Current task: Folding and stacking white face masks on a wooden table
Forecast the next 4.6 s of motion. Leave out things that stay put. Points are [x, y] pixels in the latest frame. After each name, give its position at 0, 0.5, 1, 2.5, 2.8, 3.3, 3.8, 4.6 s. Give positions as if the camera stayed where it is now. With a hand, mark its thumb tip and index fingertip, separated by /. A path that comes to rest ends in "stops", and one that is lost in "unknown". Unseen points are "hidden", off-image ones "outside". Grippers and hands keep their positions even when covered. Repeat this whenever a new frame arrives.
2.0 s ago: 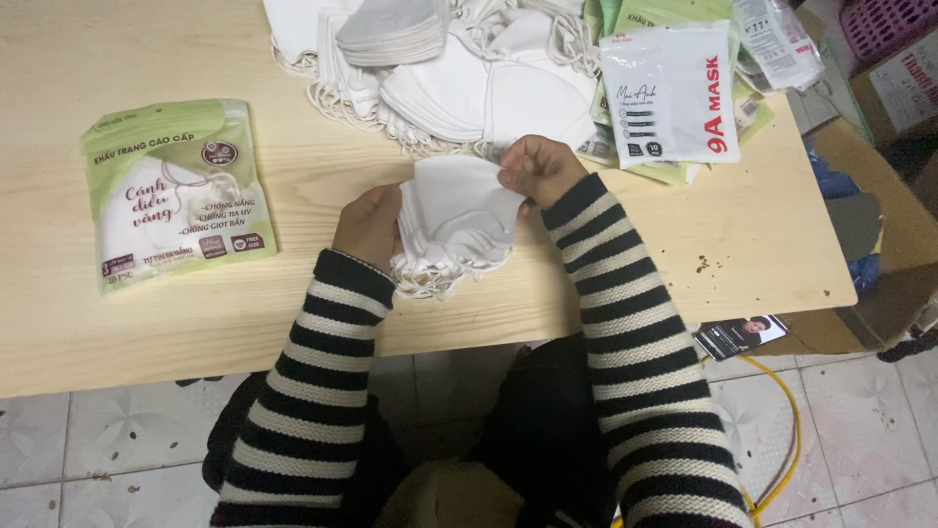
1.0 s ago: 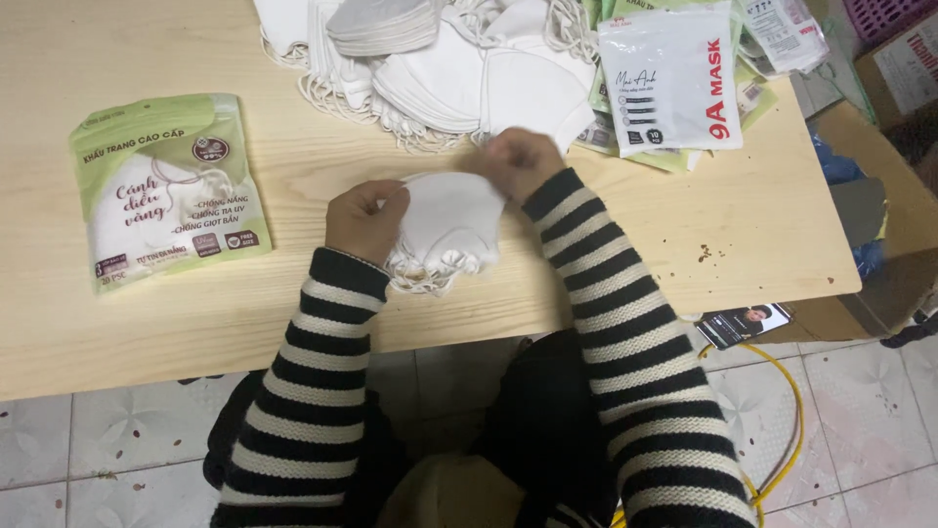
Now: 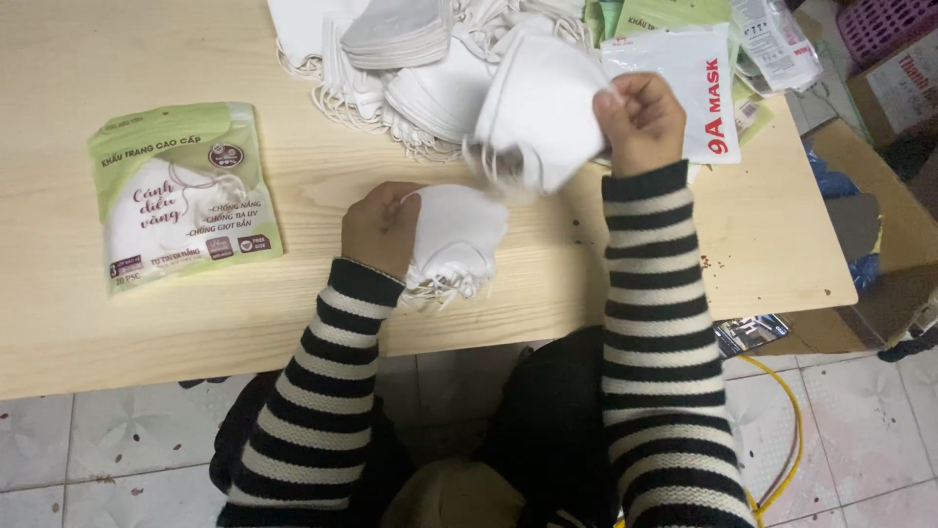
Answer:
stack of white face masks: [451, 238] [453, 232] [444, 247] [464, 237] [458, 226] [465, 221] [372, 133] [448, 219]
small bunch of white masks: [539, 110] [467, 214] [482, 181] hidden hidden hidden hidden hidden
white face mask: hidden hidden hidden [539, 124] [532, 118] [468, 201] hidden hidden
left hand: [411, 199]/[423, 193] [398, 192]/[395, 155] [401, 193]/[397, 154] [421, 203]/[428, 194] [406, 190]/[415, 184] [415, 177]/[428, 193] [332, 154]/[332, 122] [411, 192]/[405, 158]
right hand: [594, 99]/[605, 96] [503, 177]/[508, 168] [514, 152]/[520, 146] [564, 137]/[584, 123] [569, 113]/[576, 115] [479, 177]/[491, 175] [434, 235]/[449, 173] [532, 153]/[568, 98]

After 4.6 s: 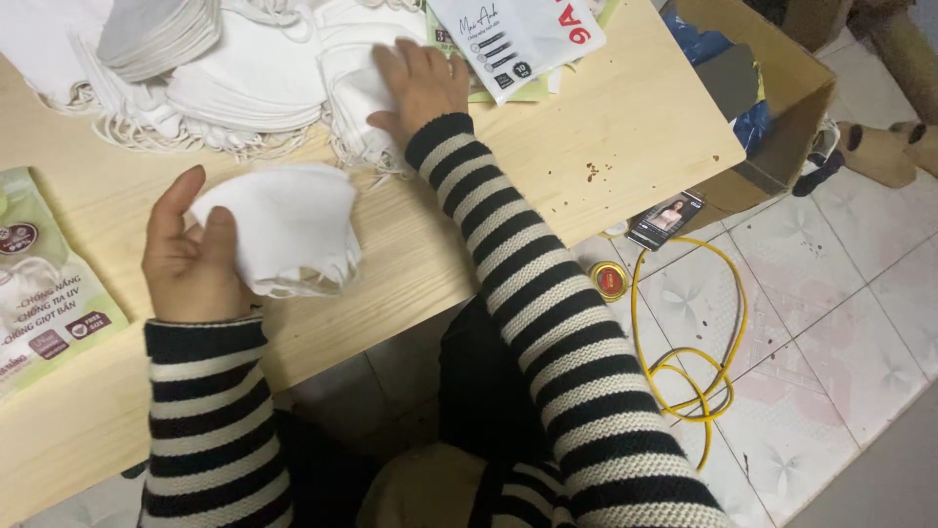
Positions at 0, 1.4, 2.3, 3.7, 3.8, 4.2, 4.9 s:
stack of white face masks: [286, 224] [296, 246] [291, 238] [296, 233] [293, 231] [299, 225] [298, 233]
left hand: [224, 211]/[200, 176] [218, 208]/[226, 196] [252, 212]/[252, 208] [213, 208]/[235, 221] [207, 208]/[227, 218] [223, 202]/[253, 210] [222, 206]/[252, 204]
right hand: [371, 116]/[381, 42] [277, 225]/[295, 215] [273, 212]/[273, 178] [298, 187]/[296, 172] [295, 184]/[292, 169] [303, 181]/[297, 167] [291, 193]/[285, 177]

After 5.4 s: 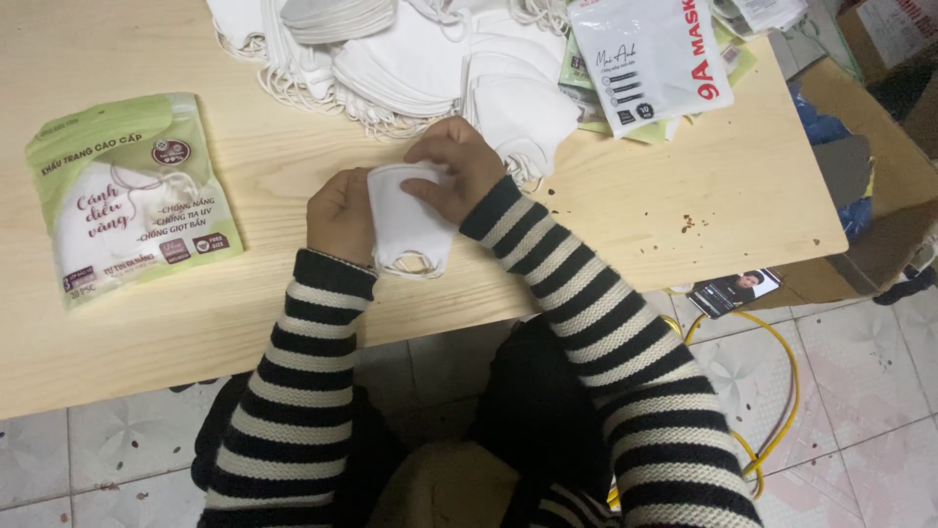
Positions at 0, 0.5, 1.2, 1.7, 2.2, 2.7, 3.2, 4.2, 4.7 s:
white face mask: hidden hidden hidden [504, 117] [493, 124] [488, 134] [490, 134] [440, 182] [419, 205]
left hand: [360, 174]/[382, 180] [367, 171]/[387, 181] [386, 185]/[398, 176] [378, 184]/[389, 180] [371, 179]/[382, 174] [369, 180]/[381, 176] [371, 179]/[381, 182] [363, 179]/[378, 168] [365, 173]/[384, 169]
right hand: [403, 182]/[407, 154] [396, 192]/[393, 178] [478, 116]/[476, 104] [521, 120]/[538, 85] [522, 99]/[526, 82] [497, 141]/[519, 107] [508, 134]/[526, 119] [453, 156]/[464, 134] [425, 184]/[420, 158]

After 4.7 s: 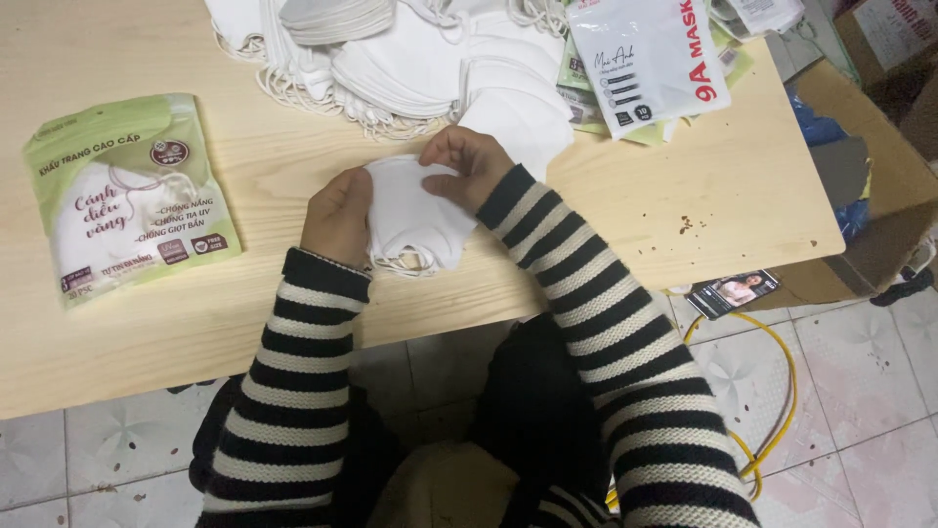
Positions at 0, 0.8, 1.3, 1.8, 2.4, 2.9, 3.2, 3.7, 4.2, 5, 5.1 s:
white face mask: [520, 125] [484, 130] [427, 212] hidden hidden hidden hidden hidden hidden hidden hidden
white face mask: hidden hidden [519, 123] [519, 123] [495, 126] [452, 150] [432, 195] [429, 204] [441, 175] hidden hidden
left hand: [364, 174]/[382, 170] [366, 179]/[376, 169] [372, 178]/[385, 166] [384, 184]/[394, 175] [383, 183]/[393, 173] [370, 178]/[383, 170] [373, 179]/[383, 176] [368, 180]/[381, 177] [372, 183]/[380, 174] [385, 198]/[378, 148] [387, 199]/[399, 167]
right hand: [423, 184]/[418, 159] [513, 111]/[516, 102] [430, 188]/[433, 179] [426, 168]/[434, 155] [506, 136]/[529, 101] [479, 112]/[494, 96] [444, 156]/[461, 139] [442, 175]/[442, 152] [454, 141]/[459, 127] [500, 129]/[516, 103] [505, 144]/[532, 94]

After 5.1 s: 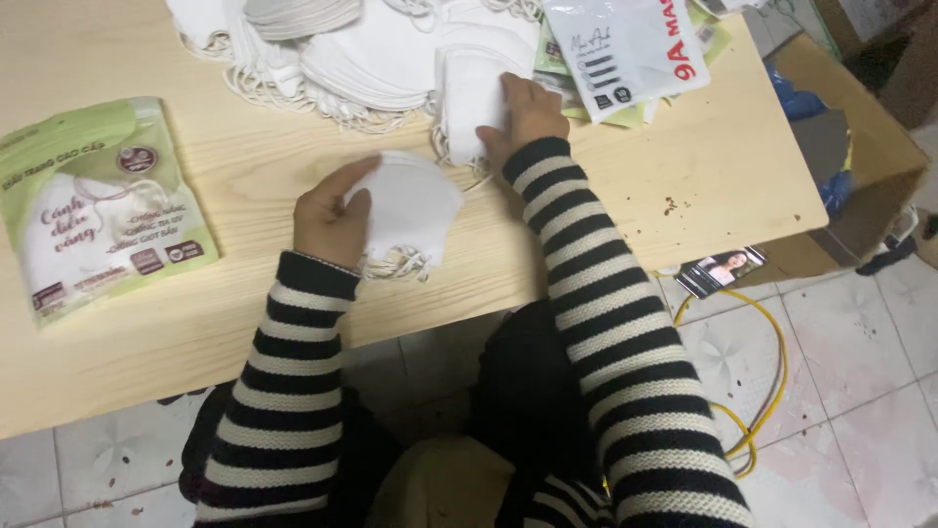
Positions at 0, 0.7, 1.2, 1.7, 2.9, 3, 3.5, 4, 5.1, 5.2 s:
stack of white face masks: [406, 208] [396, 211] [398, 204] [400, 208] [395, 190] [398, 193] [400, 197] [413, 210] [386, 199] [382, 201]
white face mask: [472, 103] [401, 180] hidden hidden hidden hidden hidden hidden hidden hidden
white face mask: hidden [492, 95] [461, 100] [470, 105] [407, 174] [407, 176] [405, 183] hidden hidden hidden
left hand: [362, 192]/[371, 159] [331, 153]/[369, 172] [359, 176]/[366, 192] [360, 179]/[357, 209] [335, 168]/[350, 182] [335, 168]/[349, 191] [343, 172]/[363, 183] [374, 182]/[387, 169] [338, 166]/[346, 153] [343, 165]/[347, 153]
right hand: [481, 131]/[506, 79] [417, 137]/[420, 140] [465, 107]/[483, 73] [477, 127]/[530, 55] [434, 129]/[441, 132] [437, 132]/[444, 132] [418, 146]/[427, 147] [422, 155]/[420, 99] [371, 194]/[376, 150] [374, 181]/[373, 152]

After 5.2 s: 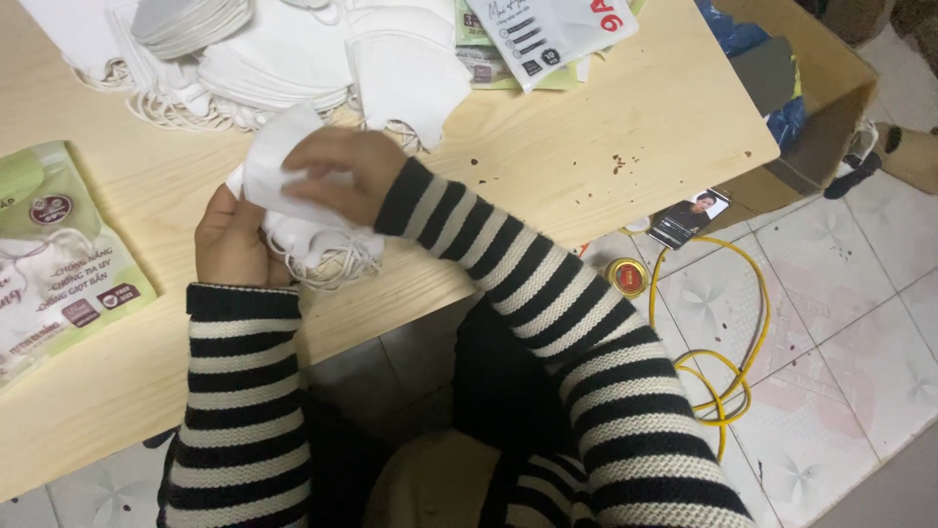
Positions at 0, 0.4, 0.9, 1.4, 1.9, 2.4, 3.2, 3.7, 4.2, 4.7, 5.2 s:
stack of white face masks: [311, 213] [329, 205] [316, 218] [320, 209] [312, 218] [322, 208] [307, 204] [332, 220] [327, 218] [319, 211] [325, 216]
white face mask: hidden hidden hidden hidden hidden [390, 68] [390, 68] [393, 86] [364, 83] [312, 200] hidden
left hand: [263, 182]/[267, 169] [275, 185]/[280, 166] [271, 185]/[280, 166] [267, 183]/[280, 166] [264, 184]/[275, 170] [255, 182]/[266, 163] [240, 183]/[258, 167] [276, 194]/[283, 180] [263, 192]/[276, 185] [243, 190]/[263, 176] [263, 190]/[276, 180]
right hand: [292, 195]/[284, 165] [331, 136]/[330, 95] [303, 184]/[271, 131] [317, 184]/[292, 128] [322, 211]/[297, 154] [318, 140]/[317, 141] [370, 103]/[373, 90] [406, 130]/[434, 39] [405, 58]/[405, 60] [342, 159]/[341, 150] [402, 98]/[415, 56]

